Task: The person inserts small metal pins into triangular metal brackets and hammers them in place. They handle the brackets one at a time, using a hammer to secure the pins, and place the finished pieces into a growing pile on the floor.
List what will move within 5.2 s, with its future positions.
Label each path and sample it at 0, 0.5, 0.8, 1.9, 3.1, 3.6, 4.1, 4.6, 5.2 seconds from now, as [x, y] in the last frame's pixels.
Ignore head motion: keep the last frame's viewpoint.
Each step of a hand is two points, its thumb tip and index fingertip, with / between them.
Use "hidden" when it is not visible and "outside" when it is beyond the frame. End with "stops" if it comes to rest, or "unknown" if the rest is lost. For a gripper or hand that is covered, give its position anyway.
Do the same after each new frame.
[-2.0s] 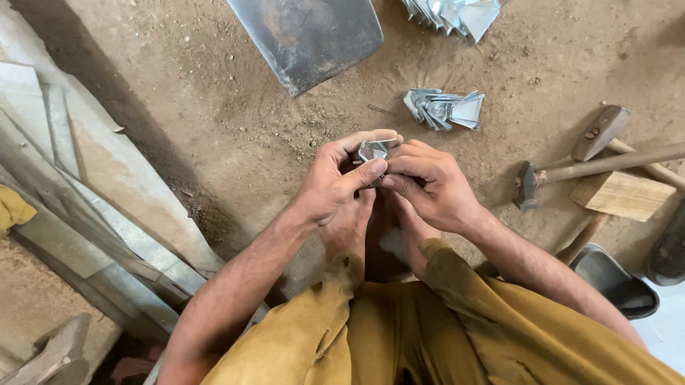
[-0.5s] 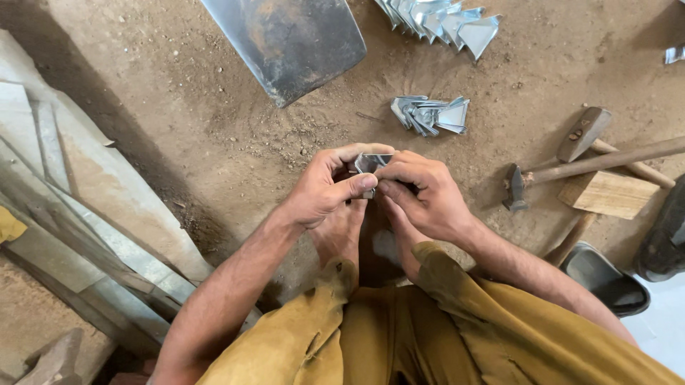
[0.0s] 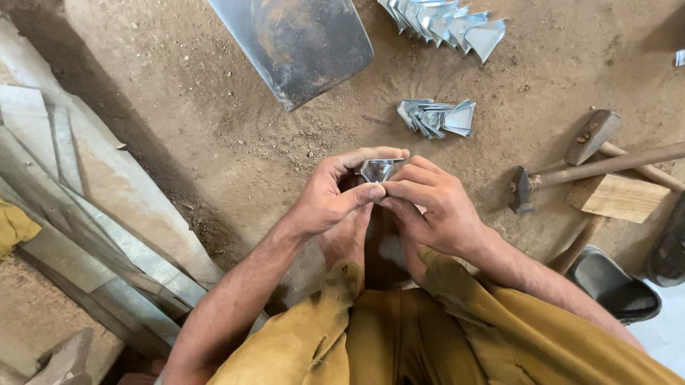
triangular metal bracket: [378, 171] [378, 169] [375, 168] [505, 63] [445, 39] stops
small bunch of nested metal brackets: [459, 118] [459, 118] [459, 118] [459, 118] [459, 118] [473, 140] [466, 139] [472, 140] [403, 189]
bunch of wider triangular metal brackets: hidden hidden hidden hidden [453, 143] [469, 149] [464, 142] stops
left hand: [383, 191]/[397, 154] [386, 192]/[396, 151] [382, 189]/[394, 150] [377, 175]/[378, 142] [374, 173]/[378, 153] [371, 174]/[376, 155] [374, 176]/[379, 158] [370, 175]/[374, 157] [389, 194]/[397, 172]
right hand: [385, 205]/[379, 191] [386, 204]/[382, 188] [391, 200]/[386, 190] [494, 86]/[501, 76] [473, 146]/[474, 137] [483, 148]/[483, 144] [482, 139]/[496, 134] [496, 138]/[499, 130] [424, 171]/[410, 165]

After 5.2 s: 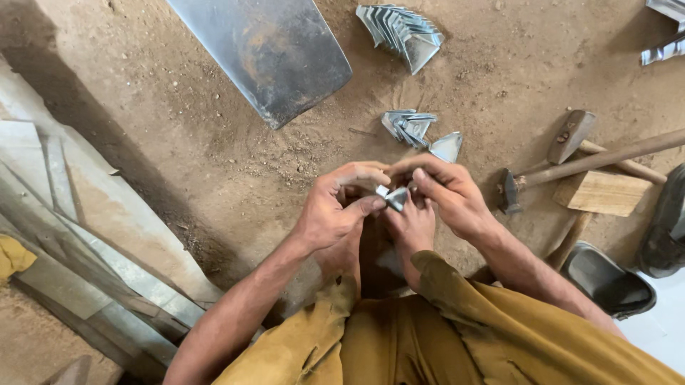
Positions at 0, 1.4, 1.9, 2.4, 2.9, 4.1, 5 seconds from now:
small bunch of nested metal brackets: [393, 197] [381, 188] [367, 180] [367, 182] [371, 194] [373, 190] [342, 173]
left hand: [380, 202]/[386, 181] [391, 230]/[368, 150] [372, 192]/[381, 158] [382, 198]/[387, 164] [376, 219]/[393, 178] [368, 209]/[375, 176] [349, 185]/[354, 159]
right hand: [412, 178]/[398, 173] [389, 215]/[390, 197] [387, 210]/[380, 194] [384, 212]/[377, 200] [389, 214]/[383, 206] [397, 206]/[395, 198] [404, 164]/[403, 151]

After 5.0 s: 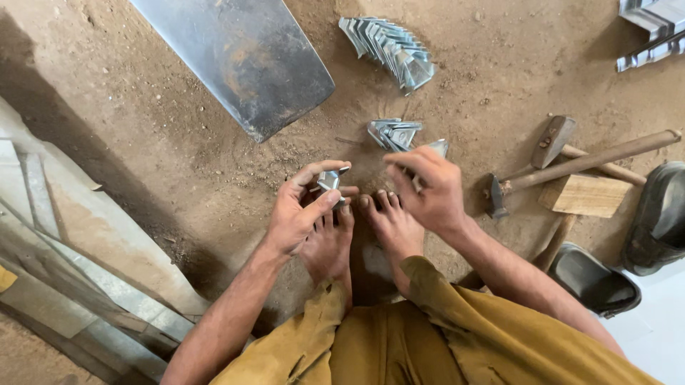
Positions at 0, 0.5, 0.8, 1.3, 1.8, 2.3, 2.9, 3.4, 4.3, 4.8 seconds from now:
small bunch of nested metal brackets: [331, 182] [345, 184] [349, 186] [357, 194] [356, 194] [360, 194] [359, 195] [353, 198] [337, 182] [358, 187]
left hand: [338, 195]/[342, 168] [351, 199]/[358, 167] [354, 200]/[362, 170] [362, 213]/[370, 180] [360, 212]/[370, 180] [358, 209]/[372, 182] [359, 210]/[372, 182] [364, 215]/[372, 180] [348, 195]/[351, 170] [361, 201]/[374, 176]
right hand: [392, 171]/[390, 160] [400, 169]/[397, 161] [372, 207]/[368, 195] [368, 223]/[363, 211] [370, 221]/[365, 210] [369, 226]/[365, 209] [366, 224]/[360, 208] [373, 219]/[368, 211] [391, 151]/[387, 140] [364, 220]/[363, 206]

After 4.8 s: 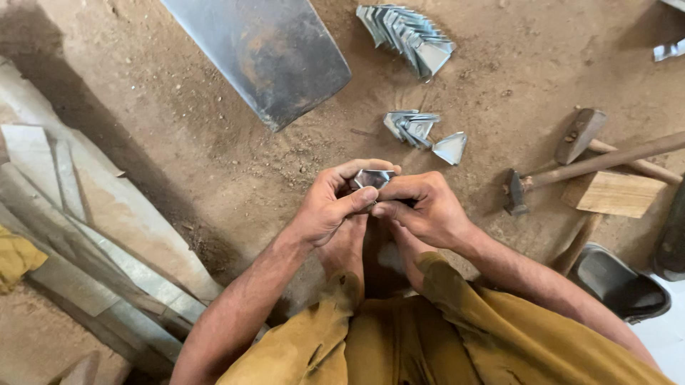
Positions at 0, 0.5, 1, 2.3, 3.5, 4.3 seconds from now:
small bunch of nested metal brackets: [371, 180] [370, 184] [342, 179] [362, 172] [432, 62] [434, 61]
bunch of wider triangular metal brackets: [451, 148] [451, 148] [451, 148] [451, 148] [451, 148] [427, 147]
left hand: [374, 193]/[388, 169] [380, 199]/[390, 173] [353, 197]/[364, 168] [363, 184]/[369, 155] [370, 182]/[373, 156] [381, 191]/[380, 146]
right hand: [377, 212]/[376, 199] [385, 213]/[378, 206] [417, 181]/[412, 181] [422, 181]/[420, 178] [421, 91]/[425, 80] [427, 168]/[428, 161]

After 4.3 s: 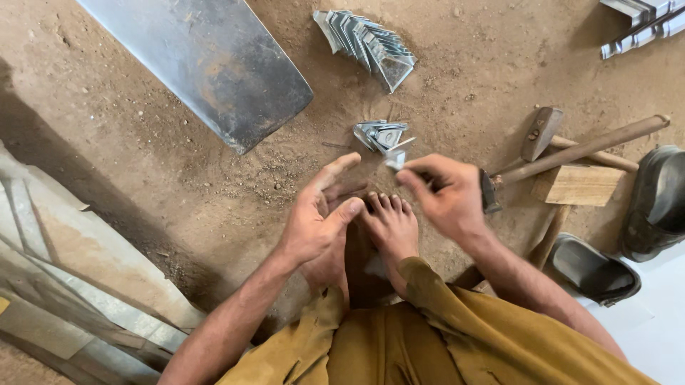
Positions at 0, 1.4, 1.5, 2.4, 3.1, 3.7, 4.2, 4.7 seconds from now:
bunch of wider triangular metal brackets: [397, 157] [355, 222] [350, 202] [326, 195] [341, 196] [341, 198] [335, 201] [341, 192]
triangular metal bracket: hidden hidden hidden hidden hidden hidden [345, 202] [352, 187]
left hand: [357, 202]/[353, 157] [348, 252]/[343, 187] [353, 237]/[340, 160] [334, 215]/[335, 162] [350, 215]/[357, 167] [356, 217]/[357, 166] [331, 219]/[339, 175] [361, 208]/[355, 166]
right hand: [401, 176]/[402, 168] [364, 247]/[364, 232] [360, 226]/[356, 211] [363, 227]/[358, 206] [365, 223]/[358, 211] [367, 219]/[363, 208] [379, 211]/[376, 204] [377, 206]/[373, 201]

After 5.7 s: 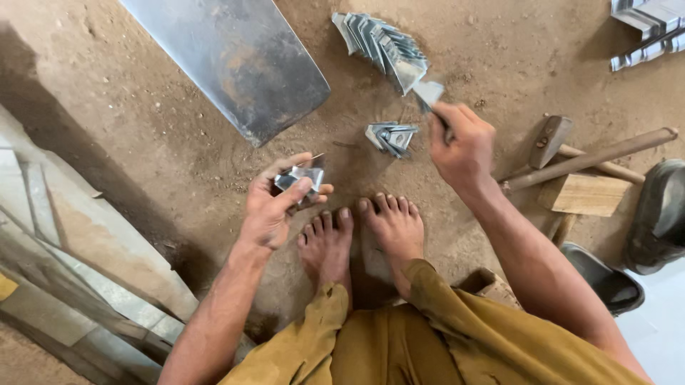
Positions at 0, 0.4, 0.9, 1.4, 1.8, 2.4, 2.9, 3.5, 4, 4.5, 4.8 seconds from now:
bunch of wider triangular metal brackets: [300, 182] [345, 189] [345, 195] [347, 196] [350, 202] [351, 207] [302, 188] [344, 193] [334, 185] [354, 189] [353, 190]
left hand: [305, 182]/[306, 157] [359, 192]/[363, 167] [354, 203]/[359, 178] [361, 214]/[369, 177] [365, 218]/[372, 180] [365, 229]/[375, 189] [327, 200]/[326, 168] [362, 196]/[364, 169] [343, 188]/[350, 155] [355, 201]/[372, 167] [353, 201]/[372, 166]
right hand: [433, 113]/[440, 101] [370, 215]/[368, 200] [366, 217]/[360, 205] [371, 217]/[365, 207] [374, 218]/[369, 207] [375, 228]/[367, 218] [413, 185]/[411, 182] [372, 209]/[373, 202] [397, 172]/[397, 158] [364, 217]/[360, 206] [361, 223]/[357, 211]

